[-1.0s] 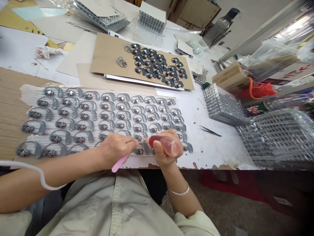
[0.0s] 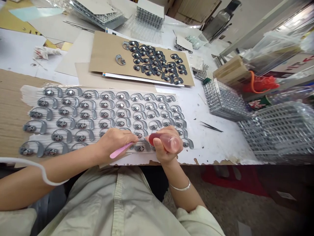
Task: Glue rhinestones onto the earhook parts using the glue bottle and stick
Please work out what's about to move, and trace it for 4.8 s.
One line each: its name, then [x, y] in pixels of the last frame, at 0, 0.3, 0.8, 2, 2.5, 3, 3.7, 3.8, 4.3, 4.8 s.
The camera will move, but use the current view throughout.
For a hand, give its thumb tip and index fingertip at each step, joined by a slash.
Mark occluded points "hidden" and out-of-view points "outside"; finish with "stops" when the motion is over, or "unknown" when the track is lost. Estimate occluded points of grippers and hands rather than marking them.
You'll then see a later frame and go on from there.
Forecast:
red glue squeeze bottle: [164, 142] [163, 141] [162, 143] [182, 137] [181, 98] [170, 115] [158, 119] stops
pink stick tool: [122, 149] [122, 146] [121, 143] [123, 140] [127, 133] [130, 153] [130, 157] stops
left hand: [133, 140]/[138, 142] [133, 140]/[138, 142] [133, 139]/[138, 141] [135, 140]/[137, 140] [141, 128]/[141, 126] [138, 134]/[136, 139] stops
right hand: [155, 137]/[159, 135] [153, 138]/[156, 137] [152, 140]/[154, 138] [182, 133]/[179, 129] [182, 91]/[177, 92] [160, 112]/[162, 115] [147, 118]/[151, 118] stops

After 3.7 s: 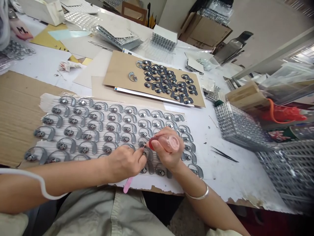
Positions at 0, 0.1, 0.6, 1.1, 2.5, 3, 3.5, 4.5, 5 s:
red glue squeeze bottle: [164, 142] [164, 143] [164, 144] [166, 144] [168, 143] [171, 144] [170, 144] [170, 147] [170, 147]
pink stick tool: [130, 180] [130, 180] [130, 180] [130, 179] [129, 177] [129, 177] [130, 176] [127, 164] [126, 163]
left hand: [141, 156]/[138, 160] [141, 156]/[138, 161] [141, 155]/[138, 160] [141, 154]/[138, 160] [142, 153]/[138, 160] [141, 153]/[139, 158] [142, 153]/[138, 159] [137, 150]/[136, 153] [136, 149]/[137, 152]
right hand: [153, 140]/[157, 140] [152, 140]/[157, 139] [152, 141]/[157, 138] [153, 141]/[158, 139] [155, 139]/[160, 139] [159, 139]/[164, 140] [157, 140]/[163, 139] [154, 145]/[162, 143] [155, 145]/[162, 144]

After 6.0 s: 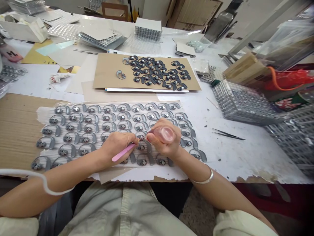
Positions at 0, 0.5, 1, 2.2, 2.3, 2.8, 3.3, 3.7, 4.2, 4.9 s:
red glue squeeze bottle: [161, 134] [163, 136] [160, 136] [181, 114] [178, 113] [178, 110] [171, 112] [181, 108] [165, 122] [155, 123]
pink stick tool: [124, 152] [124, 151] [124, 150] [126, 136] [125, 136] [94, 111] [23, 93] [103, 132] [132, 157] [135, 160]
left hand: [135, 144]/[136, 145] [135, 143]/[136, 144] [135, 143]/[135, 144] [139, 136]/[138, 135] [138, 134]/[137, 134] [117, 109]/[112, 109] [56, 83]/[51, 84] [123, 124]/[122, 122] [136, 137]/[138, 139] [137, 138]/[139, 140]
right hand: [147, 134]/[153, 133] [149, 135]/[153, 132] [146, 136]/[151, 133] [182, 103]/[177, 108] [176, 105]/[173, 111] [177, 102]/[175, 106] [169, 102]/[171, 107] [180, 100]/[180, 102] [153, 119]/[158, 116] [145, 122]/[149, 119]

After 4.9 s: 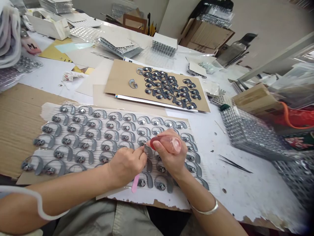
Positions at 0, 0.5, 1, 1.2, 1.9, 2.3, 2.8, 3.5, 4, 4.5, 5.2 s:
pink stick tool: [136, 179] [136, 179] [136, 178] [135, 179] [135, 178] [135, 176] [135, 176] [131, 163] [130, 158] [127, 149] [127, 148]
left hand: [142, 154]/[143, 156] [141, 151]/[141, 157] [141, 151]/[142, 156] [141, 152]/[142, 156] [140, 152]/[141, 156] [141, 151]/[140, 156] [141, 151]/[140, 156] [139, 150]/[141, 150] [140, 149]/[141, 149] [139, 147]/[140, 148] [139, 146]/[140, 147]
right hand: [154, 140]/[158, 137] [153, 140]/[157, 138] [154, 139]/[157, 141] [155, 138]/[157, 140] [156, 139]/[159, 142] [159, 139]/[162, 142] [157, 139]/[161, 143] [156, 142]/[161, 142] [154, 145]/[160, 144] stops

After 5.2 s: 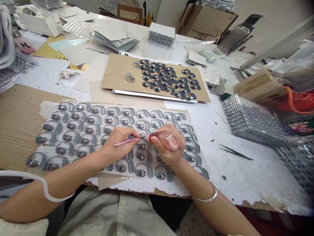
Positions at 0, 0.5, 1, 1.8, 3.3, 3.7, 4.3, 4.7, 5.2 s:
red glue squeeze bottle: [164, 140] [164, 140] [163, 139] [224, 121] [243, 176] [252, 181] [182, 107] [164, 105] [162, 115]
pink stick tool: [126, 141] [125, 141] [125, 140] [105, 120] hidden outside [118, 146] stops
white sheet of grey earhook parts: [117, 138] [117, 138] [117, 138] [117, 138] [111, 135] [118, 140] stops
left hand: [139, 139]/[139, 140] [139, 138]/[139, 140] [139, 139]/[140, 139] [129, 116]/[124, 115] unknown
right hand: [152, 136]/[156, 134] [151, 136]/[156, 133] [150, 137]/[155, 133] [248, 105]/[219, 116] [257, 171]/[249, 165] [269, 172]/[258, 169] [182, 100]/[176, 100] [155, 101]/[158, 105] [149, 116]/[153, 111]

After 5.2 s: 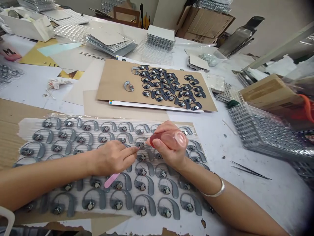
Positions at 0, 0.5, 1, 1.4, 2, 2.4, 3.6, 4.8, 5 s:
red glue squeeze bottle: [168, 140] [163, 141] [161, 141] [162, 141] [162, 141] [163, 141] [199, 120] [168, 156] [167, 156]
right hand: [152, 140]/[157, 132] [147, 143]/[151, 136] [146, 143]/[150, 136] [147, 141]/[151, 137] [147, 141]/[152, 142] [147, 141]/[152, 141] [187, 116]/[186, 117] [155, 156]/[160, 144] [153, 156]/[158, 144]

